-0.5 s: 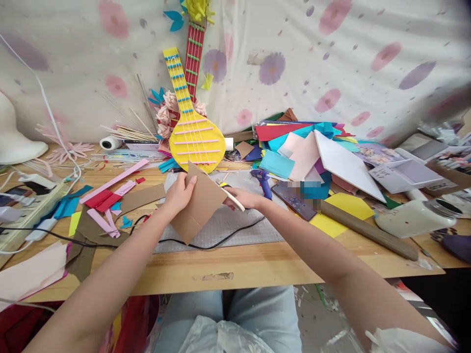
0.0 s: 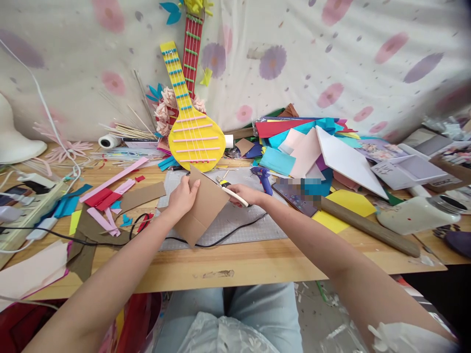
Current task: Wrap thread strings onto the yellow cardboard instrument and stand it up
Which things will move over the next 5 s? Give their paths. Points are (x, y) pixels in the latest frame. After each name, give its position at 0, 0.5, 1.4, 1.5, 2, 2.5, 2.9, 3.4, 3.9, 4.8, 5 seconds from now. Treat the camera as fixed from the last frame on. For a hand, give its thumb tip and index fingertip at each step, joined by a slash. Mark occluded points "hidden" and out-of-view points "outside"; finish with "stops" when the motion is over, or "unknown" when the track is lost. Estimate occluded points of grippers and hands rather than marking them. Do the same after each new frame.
brown cardboard sheet: (200, 208) (205, 212) (207, 216) (207, 216) (211, 215) (210, 214) (212, 214) (214, 216) (215, 216) (185, 209) (179, 207)
white-handled scissors: (229, 191) (230, 192) (232, 193) (232, 194) (233, 191) (232, 190) (232, 190) (232, 191) (232, 191) (232, 181) (232, 184)
left hand: (198, 181)/(191, 183) (199, 183)/(195, 188) (200, 187)/(196, 194) (201, 187)/(197, 194) (203, 186)/(198, 193) (202, 187)/(197, 193) (203, 187)/(199, 193) (204, 188)/(199, 194) (207, 188)/(200, 195) (194, 184)/(188, 189) (195, 187)/(190, 194)
right hand: (228, 203)/(229, 198) (227, 206)/(229, 199) (228, 206)/(228, 201) (227, 205)/(227, 201) (232, 199)/(230, 198) (232, 199)/(227, 198) (233, 198)/(228, 198) (231, 199)/(225, 198) (229, 197)/(225, 198) (227, 187)/(234, 186) (232, 190)/(239, 188)

